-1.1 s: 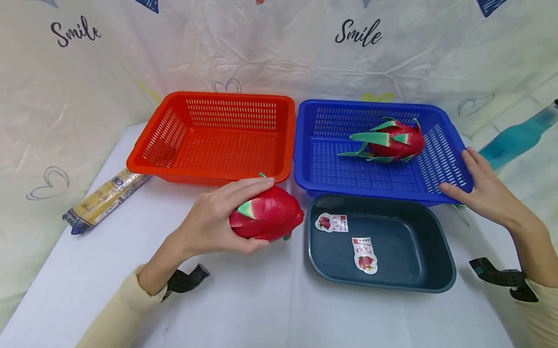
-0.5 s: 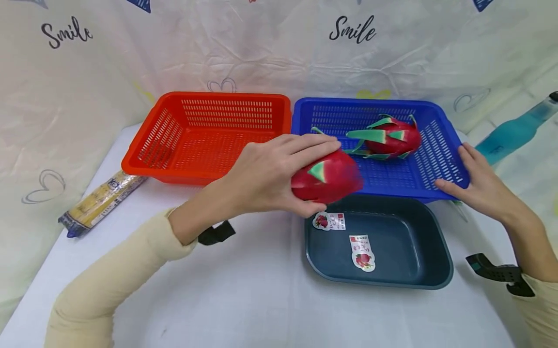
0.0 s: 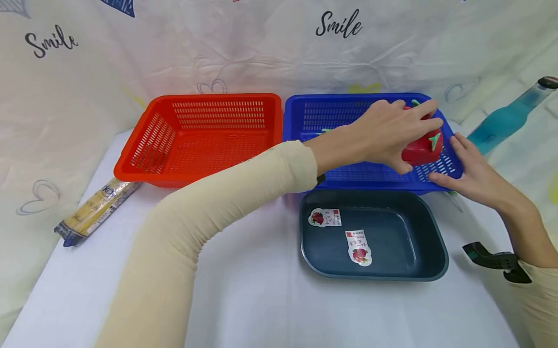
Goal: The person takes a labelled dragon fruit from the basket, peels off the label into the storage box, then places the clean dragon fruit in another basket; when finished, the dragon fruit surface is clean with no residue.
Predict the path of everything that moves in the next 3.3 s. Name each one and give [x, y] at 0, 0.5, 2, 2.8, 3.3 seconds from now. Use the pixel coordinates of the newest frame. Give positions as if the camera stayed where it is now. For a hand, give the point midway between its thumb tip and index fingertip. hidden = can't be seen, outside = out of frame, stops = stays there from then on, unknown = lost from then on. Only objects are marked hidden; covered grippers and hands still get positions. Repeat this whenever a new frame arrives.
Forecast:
red dragon fruit with green tips: [416, 141] [412, 146] [412, 158] [401, 166] [401, 167]
left hand: [436, 147] [437, 144] [440, 156] [430, 169] [426, 170]

